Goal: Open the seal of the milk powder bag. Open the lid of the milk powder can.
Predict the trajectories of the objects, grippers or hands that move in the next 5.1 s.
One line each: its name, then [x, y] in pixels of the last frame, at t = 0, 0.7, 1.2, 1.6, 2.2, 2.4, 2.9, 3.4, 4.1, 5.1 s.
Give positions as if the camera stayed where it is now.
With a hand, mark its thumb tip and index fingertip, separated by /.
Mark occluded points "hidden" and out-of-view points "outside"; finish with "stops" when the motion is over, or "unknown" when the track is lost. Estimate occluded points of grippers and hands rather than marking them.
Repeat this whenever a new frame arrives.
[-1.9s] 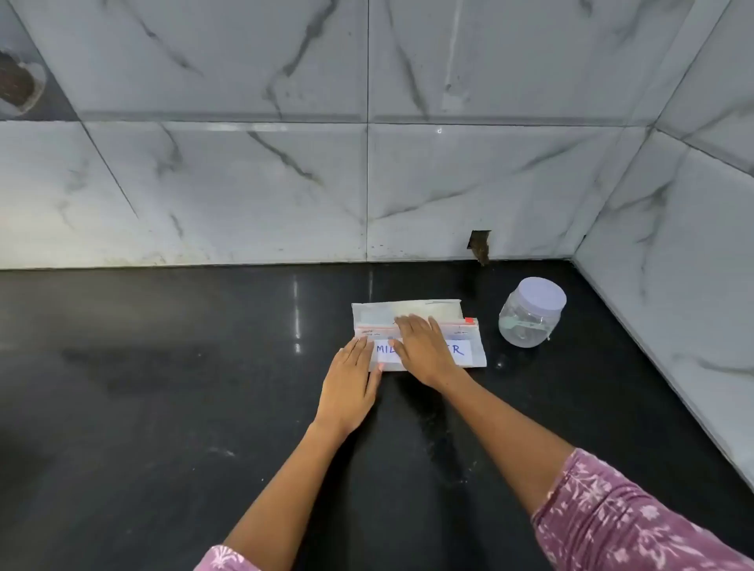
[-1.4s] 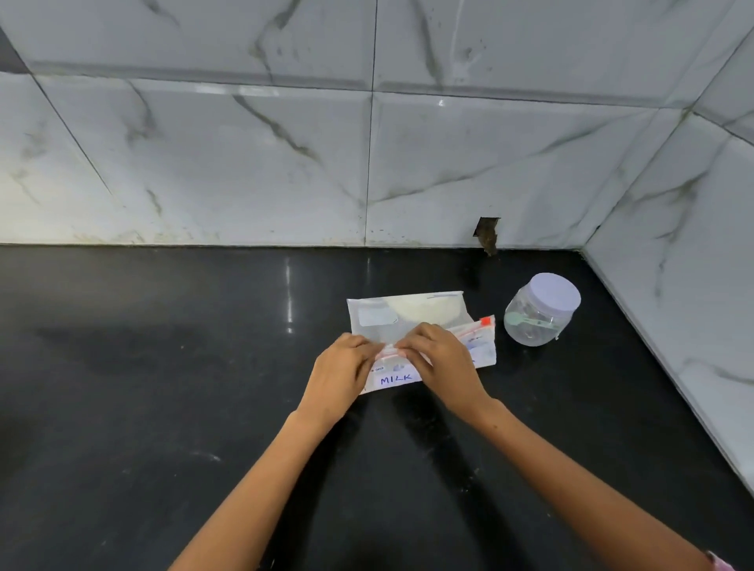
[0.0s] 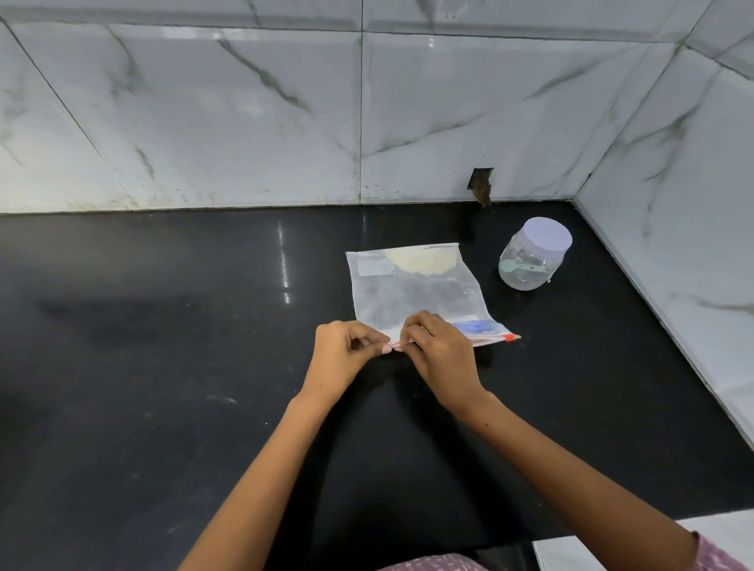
clear zip bag labelled milk powder: [419, 298] [434, 308] [445, 318] [453, 322] [481, 324] [488, 333] [526, 331] [551, 317] [565, 330] [565, 330]
small clear plastic jar: [530, 260] [530, 260] [530, 260] [530, 260] [530, 260] [530, 260] [530, 260] [519, 262] [412, 330] [401, 353]
round lavender jar lid: [548, 234] [548, 234] [548, 234] [548, 234] [548, 234] [548, 234] [548, 234] [540, 234] [436, 290] [435, 329]
left hand: [390, 347]/[389, 338] [408, 357]/[413, 350] [426, 375]/[434, 369] [426, 380]/[433, 378] [417, 414]/[435, 381] [423, 412]/[449, 398] [505, 361]/[506, 340] [523, 334]/[521, 314] [463, 341]/[407, 287] [445, 370]/[390, 319]
right hand: [406, 338]/[409, 342] [423, 347]/[426, 350] [440, 371]/[438, 379] [449, 388]/[436, 368] [520, 353]/[507, 344] [519, 357]/[513, 357] [567, 301]/[568, 291] [527, 251]/[553, 230] [411, 312]/[426, 272] [412, 362]/[380, 295]

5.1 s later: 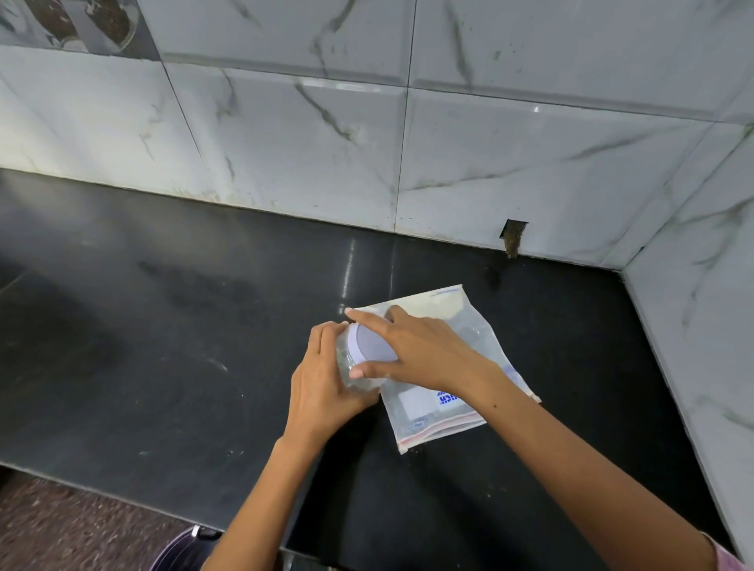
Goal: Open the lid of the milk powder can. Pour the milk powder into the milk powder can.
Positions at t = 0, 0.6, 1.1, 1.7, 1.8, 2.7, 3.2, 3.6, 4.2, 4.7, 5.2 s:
clear zip bag labelled milk powder: [454, 365] [454, 365] [446, 370] [419, 369] [411, 361] [397, 292] [458, 312] [510, 338] [520, 326] [529, 309] [521, 293]
small clear plastic jar: [357, 365] [382, 359] [364, 362] [330, 365] [325, 363] [342, 341] [360, 346] stops
round lavender jar lid: [372, 345] [511, 333] [517, 331] stops
left hand: [386, 390]/[353, 330] [403, 391]/[371, 331] [390, 392]/[352, 335] [359, 397]/[315, 342] [353, 394]/[309, 341] [372, 374]/[337, 317] [427, 257]/[441, 218] [460, 261]/[466, 261] [543, 281]/[529, 284] [553, 221]/[544, 228] [557, 219]/[547, 225]
right hand: [353, 371]/[347, 306] [488, 336]/[521, 336] [449, 395]/[447, 392] [457, 413]/[453, 414] [448, 398]/[444, 390] [435, 210]/[432, 211] [467, 229]/[462, 230] [495, 257]/[487, 253] [558, 283]/[563, 265] [585, 240]/[605, 231] [553, 291]/[565, 270]

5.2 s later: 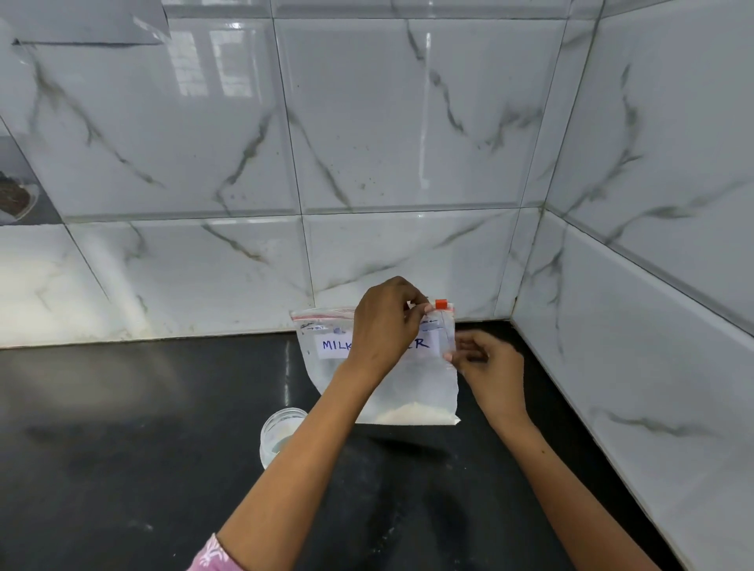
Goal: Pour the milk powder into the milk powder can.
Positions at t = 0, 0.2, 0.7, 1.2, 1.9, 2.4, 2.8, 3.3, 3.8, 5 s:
clear zip bag labelled milk powder: [395, 367] [402, 361] [387, 365] [387, 367] [366, 381] [367, 380] [383, 372] [383, 376] [392, 337] [335, 346]
left hand: [427, 299]/[423, 304] [424, 290]/[421, 294] [386, 285]/[387, 286] [328, 301]/[330, 299] [324, 324]/[325, 320] [325, 322]/[328, 319] [314, 329]/[311, 325] [321, 333]/[320, 332] [315, 291]/[311, 282] [215, 347]/[219, 346]
right hand: [446, 353]/[450, 334] [457, 396]/[463, 380] [461, 390]/[462, 379] [471, 368]/[475, 360] [444, 376]/[449, 366] [448, 367]/[443, 364] [477, 352]/[472, 352] [433, 396]/[433, 382] [450, 345]/[444, 337] [400, 314]/[398, 319]

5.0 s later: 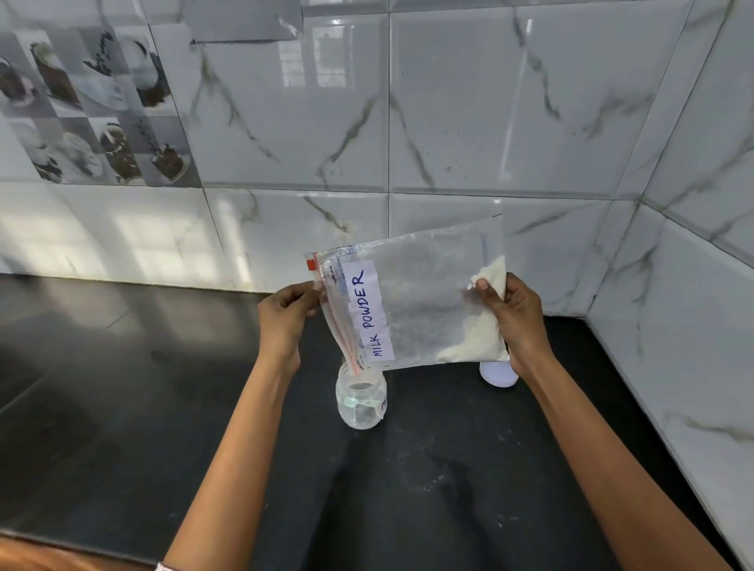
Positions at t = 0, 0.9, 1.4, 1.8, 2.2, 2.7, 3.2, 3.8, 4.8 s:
clear zip bag labelled milk powder: [415, 299] [408, 315] [456, 329] [464, 339] [453, 335] [417, 293] [400, 294] [394, 306] [372, 309]
left hand: [318, 287]/[322, 286] [342, 339]/[343, 338] [400, 316]/[395, 314] [414, 319]/[412, 318] [404, 319]/[401, 319] [352, 294]/[351, 294] [327, 310]/[328, 310] [321, 314]/[324, 312] [319, 351]/[324, 355]
right hand: [477, 277]/[475, 282] [469, 297]/[464, 295] [505, 347]/[501, 343] [522, 370]/[516, 364] [462, 399]/[466, 383] [474, 340]/[475, 326] [465, 335]/[468, 320] [452, 352]/[460, 325] [430, 321]/[433, 304]

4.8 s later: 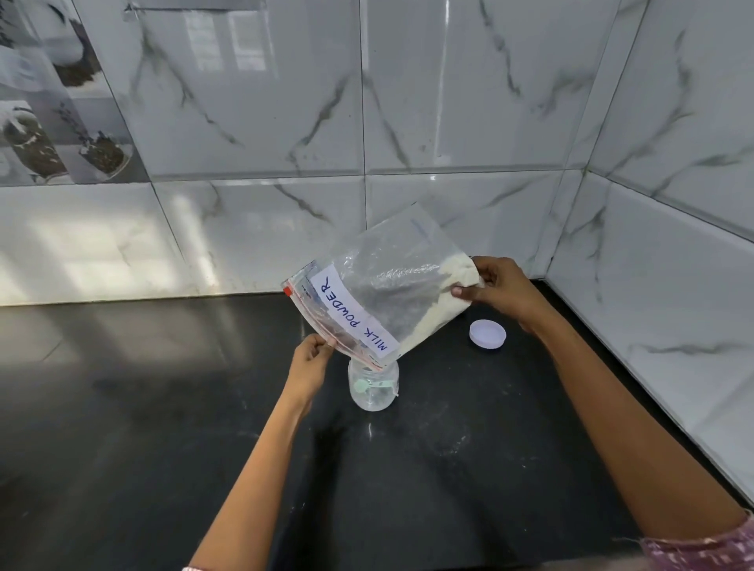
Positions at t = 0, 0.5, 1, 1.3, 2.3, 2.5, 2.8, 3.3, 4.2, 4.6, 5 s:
clear zip bag labelled milk powder: [385, 288] [379, 282] [385, 289] [383, 287] [373, 281] [370, 278] [369, 280] [364, 278] [352, 287] stops
left hand: [332, 340]/[336, 343] [336, 345]/[342, 348] [338, 345]/[343, 347] [338, 344]/[342, 345] [338, 343]/[339, 342] [338, 349]/[341, 346] [335, 348]/[340, 343] [337, 353]/[342, 345] [337, 362]/[342, 361] stops
right hand: [450, 290]/[448, 274] [448, 262]/[449, 269] [459, 251]/[450, 263] [461, 257]/[454, 263] [461, 269]/[454, 261] [456, 260]/[450, 249] [453, 253]/[443, 251] [455, 250]/[444, 248] [445, 248]/[434, 237] [457, 246]/[460, 234] [452, 255]/[454, 249]

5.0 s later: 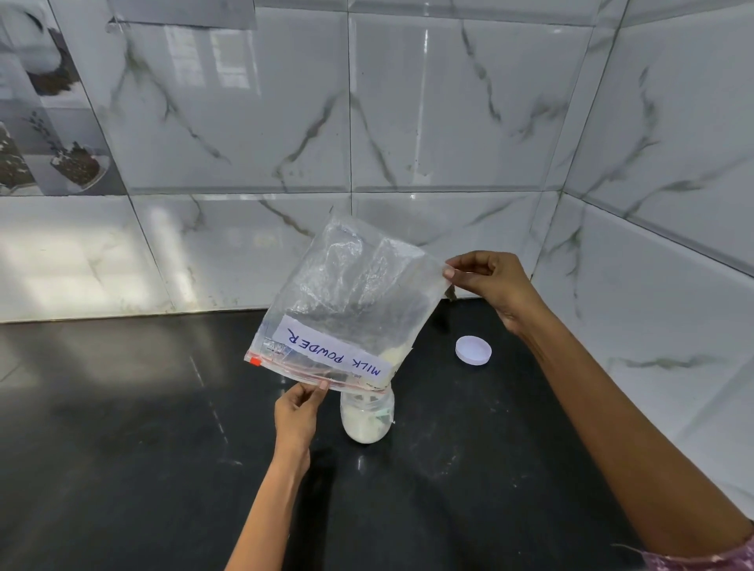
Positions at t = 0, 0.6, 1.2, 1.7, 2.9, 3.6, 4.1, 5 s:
clear zip bag labelled milk powder: [348, 306] [334, 310] [325, 310] [320, 330] [341, 347] [330, 355] [332, 352] [341, 365]
right hand: [443, 273]/[445, 267] [419, 267]/[420, 248] [406, 263]/[409, 247] [392, 323]/[400, 315] [392, 358]/[386, 339] [389, 363]/[397, 350] [392, 362]/[405, 350] [394, 365]/[414, 355]

